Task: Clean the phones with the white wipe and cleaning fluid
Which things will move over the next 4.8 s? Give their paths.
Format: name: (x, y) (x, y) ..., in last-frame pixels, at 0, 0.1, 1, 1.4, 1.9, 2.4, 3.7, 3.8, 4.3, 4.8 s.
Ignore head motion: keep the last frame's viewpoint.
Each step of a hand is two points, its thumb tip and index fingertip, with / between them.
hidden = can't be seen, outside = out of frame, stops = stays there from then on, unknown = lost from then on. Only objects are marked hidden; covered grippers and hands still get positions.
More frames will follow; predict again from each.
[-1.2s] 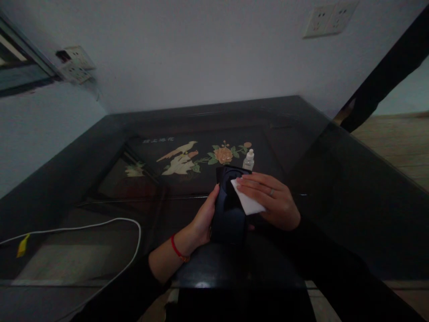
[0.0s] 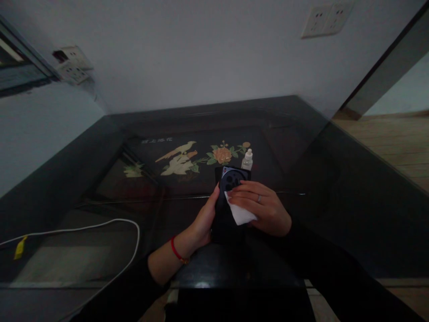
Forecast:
black phone case: (229, 207) (228, 203) (229, 203) (232, 211) (232, 211) (228, 203) (226, 204) (224, 203) (224, 204) (209, 188)
white wipe: (241, 211) (246, 208) (253, 197) (240, 204) (247, 196) (247, 203) (259, 186) (256, 189) (267, 185) (250, 245)
left hand: (219, 187)/(237, 189) (217, 187)/(237, 188) (217, 185)/(241, 191) (222, 190)/(246, 200) (222, 190)/(248, 200) (216, 186)/(239, 189) (213, 183)/(239, 191) (212, 183)/(236, 188) (214, 184)/(238, 189) (199, 176)/(220, 173)
right hand: (242, 206)/(229, 202) (245, 202)/(233, 200) (255, 194)/(239, 189) (247, 196)/(229, 189) (250, 192)/(233, 184) (249, 197)/(235, 194) (267, 191)/(247, 171) (263, 194)/(244, 175) (266, 189)/(256, 169) (252, 238)/(229, 224)

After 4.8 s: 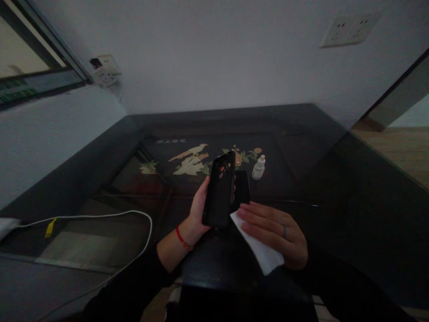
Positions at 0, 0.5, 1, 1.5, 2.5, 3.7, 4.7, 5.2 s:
black phone case: (220, 190) (223, 188) (217, 183) (235, 189) (247, 217) (229, 195) (238, 221) (238, 219)
white wipe: (261, 249) (235, 250) (259, 219) (227, 254) (271, 186) (259, 202) (251, 204) (251, 209)
left hand: (210, 177)/(232, 176) (210, 178)/(233, 174) (201, 174)/(226, 170) (229, 188)/(244, 184) (245, 203)/(250, 187) (234, 194)/(243, 189) (235, 195)/(257, 203) (233, 194)/(254, 201)
right hand: (263, 242)/(242, 225) (239, 238)/(220, 234) (262, 223)/(245, 206) (229, 248)/(212, 246) (275, 193)/(258, 176) (252, 205)/(240, 196) (260, 198)/(242, 186) (252, 206)/(239, 193)

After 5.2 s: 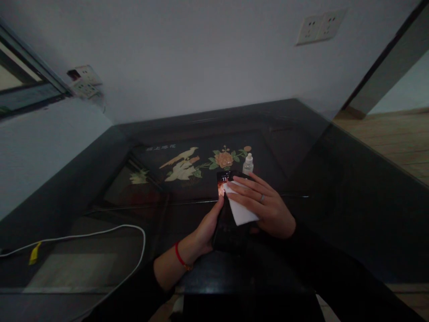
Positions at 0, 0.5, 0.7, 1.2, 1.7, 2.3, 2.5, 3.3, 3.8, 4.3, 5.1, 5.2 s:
black phone case: (232, 219) (226, 207) (222, 203) (229, 210) (230, 208) (229, 207) (229, 201) (220, 200) (217, 198) (227, 207) (230, 207) (232, 208)
white wipe: (241, 208) (238, 221) (253, 202) (259, 186) (239, 218) (235, 220) (228, 259) (245, 207) (249, 207) (271, 184) (276, 185) (276, 182)
left hand: (224, 195)/(246, 199) (211, 189)/(234, 189) (207, 186)/(235, 186) (215, 190)/(248, 192) (215, 191)/(237, 191) (217, 192)/(240, 194) (213, 188)/(241, 189) (207, 185)/(226, 184) (205, 183)/(226, 182) (216, 187)/(243, 191) (217, 189)/(244, 193) (220, 190)/(247, 196)
right hand: (242, 205)/(228, 194) (240, 216)/(223, 210) (255, 200)/(239, 191) (265, 188)/(245, 172) (240, 215)/(223, 203) (237, 217)/(220, 207) (229, 250)/(210, 245) (249, 205)/(231, 196) (252, 212)/(232, 199) (273, 188)/(254, 172) stops

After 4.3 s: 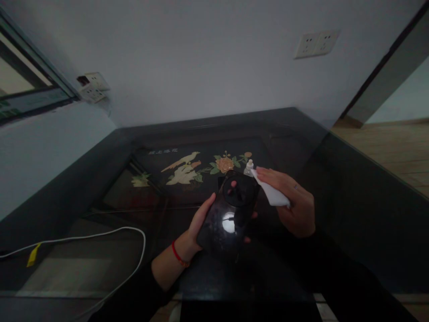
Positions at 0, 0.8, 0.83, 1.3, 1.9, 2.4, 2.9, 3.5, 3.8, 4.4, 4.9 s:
black phone case: (229, 212) (231, 213) (233, 214) (233, 219) (226, 211) (224, 210) (227, 215) (230, 221) (232, 220) (227, 214) (223, 209)
white wipe: (271, 191) (277, 192) (277, 189) (253, 207) (253, 204) (251, 207) (242, 211) (249, 204) (248, 198) (245, 200) (244, 207)
left hand: (218, 192)/(244, 196) (219, 194)/(245, 199) (221, 195)/(248, 202) (224, 201)/(244, 204) (215, 193)/(238, 194) (215, 191)/(234, 191) unknown
right hand: (274, 195)/(255, 178) (272, 196)/(257, 179) (273, 194)/(258, 177) (256, 206)/(238, 193) (256, 207)/(239, 192) (255, 207)/(238, 192) (247, 210)/(229, 198) (253, 205)/(238, 189) (249, 203)/(233, 190) (251, 204)/(233, 191) (252, 205)/(233, 193)

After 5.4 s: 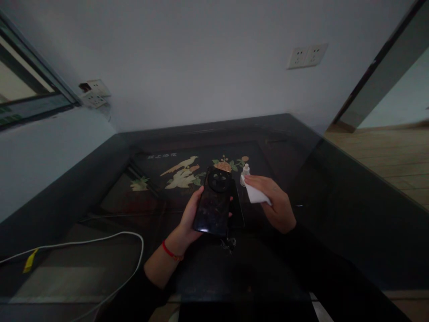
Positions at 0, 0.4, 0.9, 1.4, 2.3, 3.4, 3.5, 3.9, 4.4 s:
black phone case: (214, 202) (198, 201) (205, 205) (196, 200) stops
dark smartphone: (236, 206) (236, 206) (236, 206) (236, 206) (223, 197) (238, 225) (238, 224) (237, 222) (234, 216)
white wipe: (255, 192) (250, 188) (248, 191) (246, 195) (249, 195) (242, 201) (236, 208) (235, 207) (232, 213)
left hand: (205, 188)/(222, 187) (206, 191)/(194, 173) (214, 195)/(203, 177) (224, 202)/(221, 186) (209, 190)/(210, 177) (228, 210)/(230, 195) (226, 209)/(231, 196) (223, 205)/(231, 193) (217, 202)/(224, 190)
right hand: (257, 196)/(243, 182) (252, 187)/(246, 182) (246, 190)/(248, 188) (244, 193)/(243, 191) (246, 192)/(244, 191) (248, 203)/(232, 191) (244, 207)/(228, 196) (243, 205)/(227, 193) (238, 210)/(223, 199)

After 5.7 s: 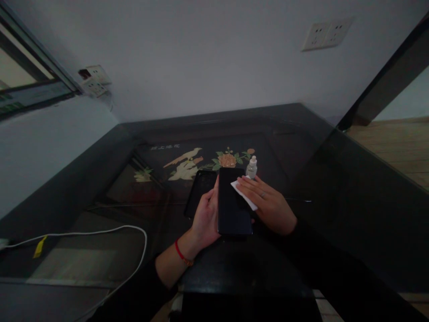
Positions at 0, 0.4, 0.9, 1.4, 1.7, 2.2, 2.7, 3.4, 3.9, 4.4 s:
dark smartphone: (235, 202) (231, 196) (218, 192) (231, 207) (225, 202) (232, 208) (232, 205) (231, 201) (239, 221) (237, 202)
white wipe: (244, 194) (242, 202) (242, 223) (252, 197) (242, 243) (251, 198) (253, 203) (229, 247) (242, 199) (233, 249)
left hand: (216, 189)/(223, 176) (210, 186)/(218, 173) (206, 184)/(217, 171) (215, 188)/(229, 177) (213, 187)/(224, 177) (220, 193)/(231, 178) (218, 192)/(230, 177) (217, 189)/(228, 177) (226, 197)/(243, 189) (211, 186)/(231, 179)
right hand: (249, 200)/(232, 189) (245, 208)/(228, 199) (247, 226)/(230, 217) (256, 202)/(241, 189) (250, 242)/(230, 232) (256, 203)/(239, 189) (258, 210)/(240, 197) (238, 251)/(217, 243) (249, 204)/(231, 192) (243, 247)/(220, 237)

